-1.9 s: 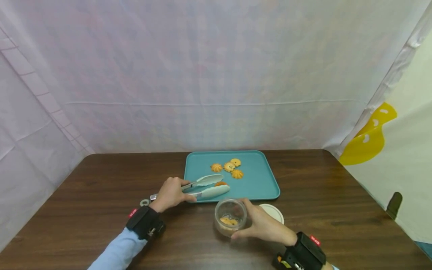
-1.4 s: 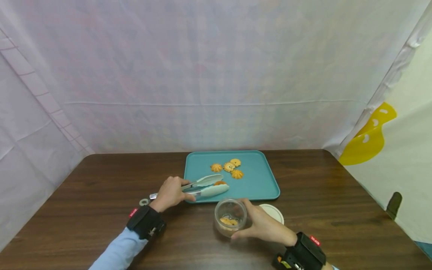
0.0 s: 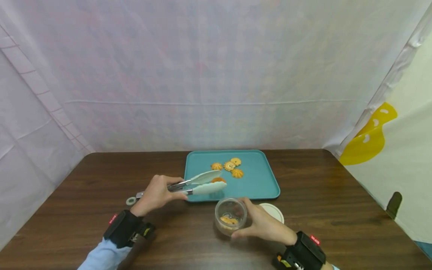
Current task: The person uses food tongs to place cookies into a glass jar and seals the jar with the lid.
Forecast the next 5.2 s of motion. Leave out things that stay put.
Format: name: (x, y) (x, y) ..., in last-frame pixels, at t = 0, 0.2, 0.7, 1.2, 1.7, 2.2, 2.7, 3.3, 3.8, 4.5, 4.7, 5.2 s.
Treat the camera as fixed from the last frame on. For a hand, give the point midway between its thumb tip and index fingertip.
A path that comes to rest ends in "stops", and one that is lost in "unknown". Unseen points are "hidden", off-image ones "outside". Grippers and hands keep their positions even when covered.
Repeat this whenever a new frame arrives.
metal food tongs with pale mint tips: (184, 189) (183, 189) (185, 195) (188, 198) (191, 203) (191, 203) (191, 204) (190, 194) (188, 182) (186, 176) stops
dark orange round cookie: (218, 180) (219, 182) (225, 191) (230, 199) (232, 206) (232, 207) (236, 214) stops
left hand: (185, 189) (185, 190) (187, 195) (190, 200) (193, 204) (193, 204) (193, 205) (194, 195) (189, 181) (188, 176) stops

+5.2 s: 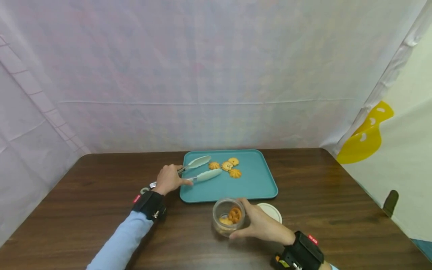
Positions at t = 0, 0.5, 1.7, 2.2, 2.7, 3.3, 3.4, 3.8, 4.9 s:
metal food tongs with pale mint tips: (185, 175) (186, 175) (181, 177) (176, 179) (175, 180) (175, 184) (175, 184) (177, 192) (178, 198)
golden flower-shaped cookie: (214, 166) (214, 165) (213, 169) (212, 175) (212, 177) (219, 182) (220, 184) (224, 196) (224, 209)
left hand: (187, 174) (187, 175) (182, 177) (178, 180) (177, 181) (179, 184) (178, 185) (178, 192) (181, 200)

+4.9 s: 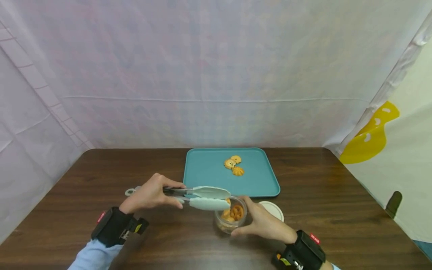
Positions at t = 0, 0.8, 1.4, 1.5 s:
metal food tongs with pale mint tips: (181, 195) (181, 192) (186, 180) (190, 177)
left hand: (184, 197) (184, 194) (191, 179) (195, 178)

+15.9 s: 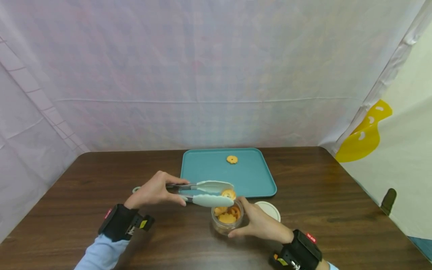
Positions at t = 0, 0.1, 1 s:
pale chocolate chip cookie: (229, 194) (229, 197) (229, 204)

